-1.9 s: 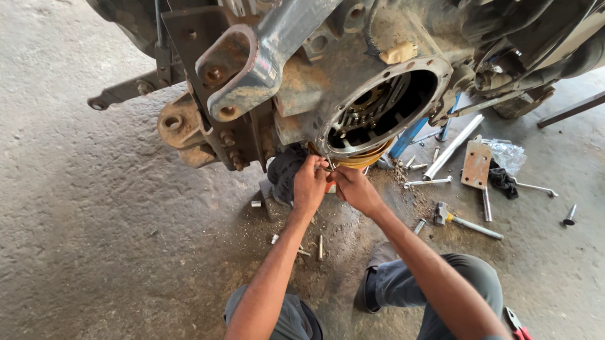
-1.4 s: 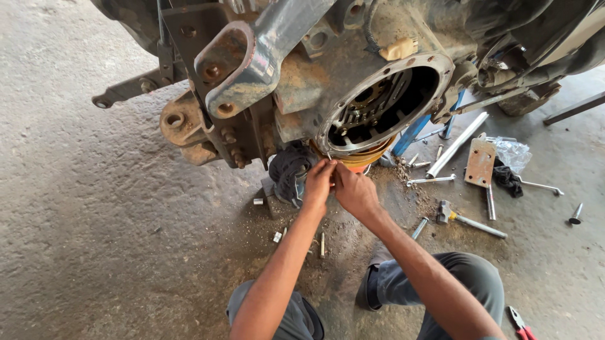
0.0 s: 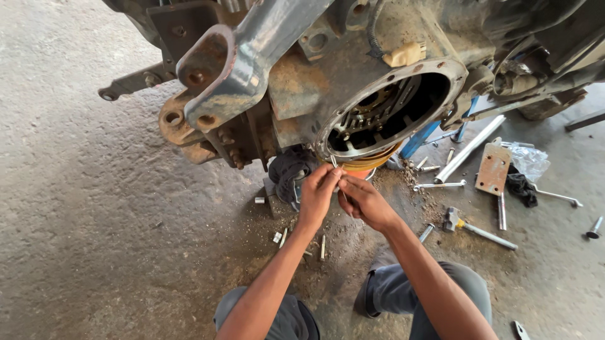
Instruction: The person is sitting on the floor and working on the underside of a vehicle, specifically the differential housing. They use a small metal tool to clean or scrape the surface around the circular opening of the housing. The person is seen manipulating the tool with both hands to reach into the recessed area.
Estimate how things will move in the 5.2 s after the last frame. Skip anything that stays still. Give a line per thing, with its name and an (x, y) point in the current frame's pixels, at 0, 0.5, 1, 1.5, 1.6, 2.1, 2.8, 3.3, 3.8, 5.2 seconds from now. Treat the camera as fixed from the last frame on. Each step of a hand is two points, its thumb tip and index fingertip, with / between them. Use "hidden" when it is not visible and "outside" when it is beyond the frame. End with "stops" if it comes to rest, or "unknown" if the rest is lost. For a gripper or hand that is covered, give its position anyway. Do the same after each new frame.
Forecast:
thin metal scraping tool: (340, 184) (375, 204) (349, 183) (340, 177) (340, 176) (342, 177) (337, 171) (336, 174) (341, 162) (332, 180)
left hand: (339, 173)/(344, 177) (370, 208)/(383, 200) (328, 172)/(337, 174) (336, 166)/(343, 171) (334, 165)/(341, 171) (331, 165)/(339, 166) (327, 163)/(336, 164) (329, 165)/(337, 165) (337, 156)/(344, 158) (324, 167)/(332, 173)
right hand: (345, 180)/(335, 189) (365, 190)/(355, 184) (355, 186)/(346, 172) (346, 187)/(341, 167) (347, 185)/(341, 167) (343, 180)/(337, 167) (340, 176)/(332, 163) (340, 177)/(332, 167) (349, 170)/(342, 156) (335, 184)/(325, 179)

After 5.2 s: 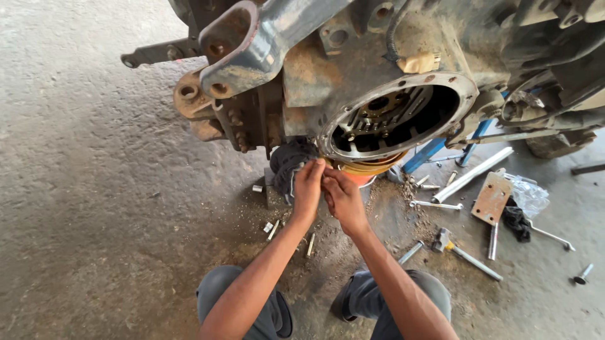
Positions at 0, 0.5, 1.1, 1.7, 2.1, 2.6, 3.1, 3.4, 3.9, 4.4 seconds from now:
thin metal scraping tool: (326, 176) (329, 175) (325, 167) (316, 167) (313, 167) (308, 159) (309, 168) (311, 163) (313, 166) (318, 170)
left hand: (320, 162)/(328, 169) (327, 159)/(333, 163) (327, 158)/(328, 164) (308, 174)/(300, 174) (309, 179)/(307, 165) (302, 156)/(302, 159) (304, 174)/(302, 175) (306, 167)/(302, 170) (307, 171)/(310, 169) (313, 178)/(315, 176)
right hand: (328, 179)/(320, 173) (330, 174)/(327, 178) (326, 170)/(323, 175) (318, 165)/(314, 164) (321, 159)/(316, 159) (317, 153)/(317, 159) (318, 157)/(313, 164) (322, 154)/(316, 162) (321, 158)/(315, 168) (325, 162)/(321, 173)

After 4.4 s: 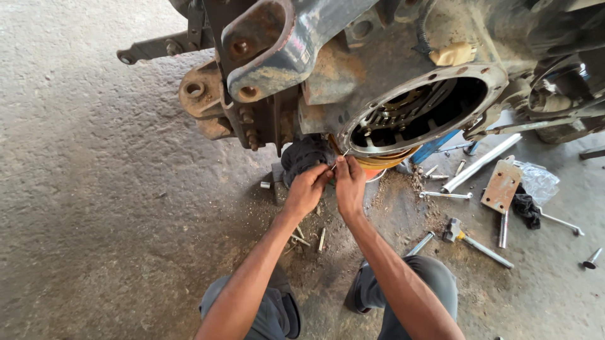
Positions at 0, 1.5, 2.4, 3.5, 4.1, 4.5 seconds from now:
thin metal scraping tool: (334, 167) (355, 187) (341, 172) (348, 175) (366, 199) (358, 199)
left hand: (329, 175)/(330, 173) (352, 173)/(358, 181) (340, 171)/(341, 179) (349, 175)/(356, 180) (359, 188)/(369, 189) (351, 180)/(362, 179)
right hand: (341, 158)/(337, 170) (352, 156)/(348, 167) (344, 156)/(339, 161) (346, 157)/(345, 166) (356, 171)/(356, 169) (346, 164)/(345, 163)

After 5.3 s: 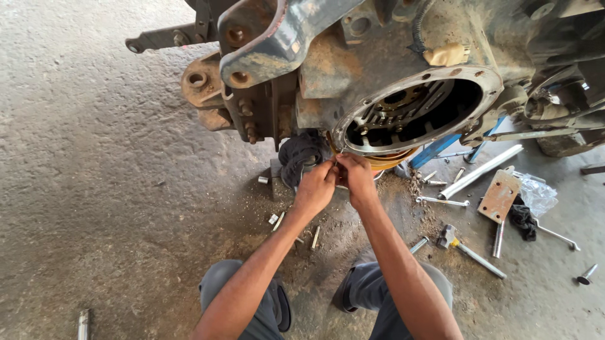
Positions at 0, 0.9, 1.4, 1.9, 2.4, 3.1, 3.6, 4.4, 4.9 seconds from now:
thin metal scraping tool: (337, 164) (346, 186) (346, 189) (357, 173) (363, 167) (351, 155) (375, 151) (361, 171) (370, 144)
left hand: (334, 170)/(337, 163) (345, 173)/(353, 173) (340, 155)/(346, 160) (335, 158)/(342, 165) (327, 157)/(328, 151) (327, 162)/(332, 156) (327, 160)/(333, 149) (323, 155)/(326, 143) (322, 153)/(326, 140)
right hand: (341, 158)/(336, 159) (345, 159)/(337, 161) (335, 197)/(344, 160) (360, 172)/(352, 166) (366, 170)/(362, 164) (353, 149)/(354, 149) (392, 149)/(383, 145) (366, 171)/(364, 165) (378, 144)/(373, 136)

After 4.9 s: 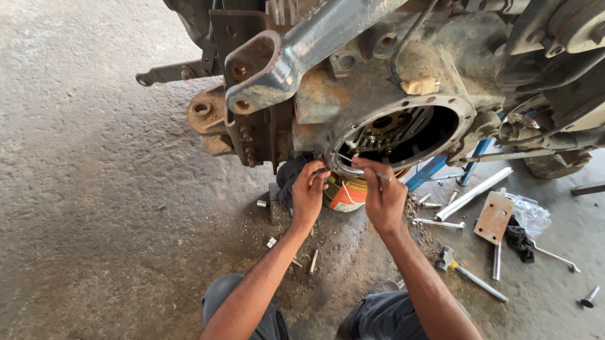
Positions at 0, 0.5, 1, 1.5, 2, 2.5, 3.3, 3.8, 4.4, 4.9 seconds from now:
thin metal scraping tool: (362, 166) (362, 163) (388, 164) (389, 157) (381, 159) (424, 188) (423, 217) (367, 217) (344, 192) (346, 192)
left hand: (319, 175)/(323, 164) (314, 176)/(322, 165) (325, 161)/(321, 160) (322, 157)/(319, 156) (320, 167)/(327, 163) (383, 195)/(382, 190) (399, 217)/(399, 218) (352, 199)/(353, 213) (326, 183)/(329, 180) (339, 182)/(342, 187)
right hand: (369, 166)/(365, 159) (382, 154)/(373, 158) (398, 159)/(387, 160) (401, 168)/(396, 161) (378, 157)/(378, 149) (443, 185)/(427, 182) (446, 217)/(435, 213) (379, 230)/(376, 230) (350, 206)/(349, 189) (353, 194)/(344, 187)

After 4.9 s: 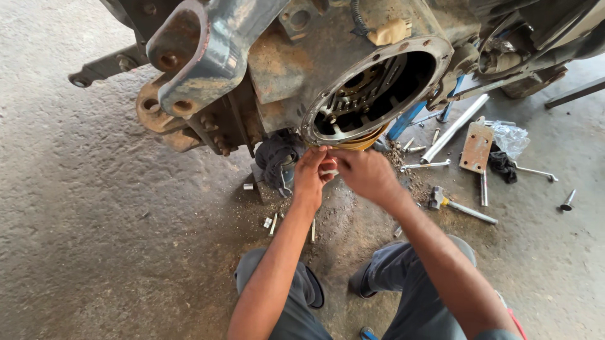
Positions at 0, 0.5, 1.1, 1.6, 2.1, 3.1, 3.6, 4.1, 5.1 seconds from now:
thin metal scraping tool: (333, 158) (335, 171) (323, 167) (317, 170) (316, 162) (320, 147) (315, 148) (318, 148) (355, 180)
left hand: (324, 148)/(328, 152) (328, 153)/(331, 148) (317, 157)/(324, 163) (317, 154)/(318, 164) (313, 152)/(320, 158) (295, 157)/(301, 141) (296, 157)/(301, 140) (298, 157)/(304, 148) (335, 157)/(335, 160)
right hand: (341, 159)/(330, 153) (336, 176)/(330, 169) (331, 172)/(320, 169) (320, 174)/(316, 175) (317, 165)/(315, 166) (342, 156)/(331, 147) (328, 158)/(325, 159) (332, 157)/(326, 156) (351, 172)/(341, 165)

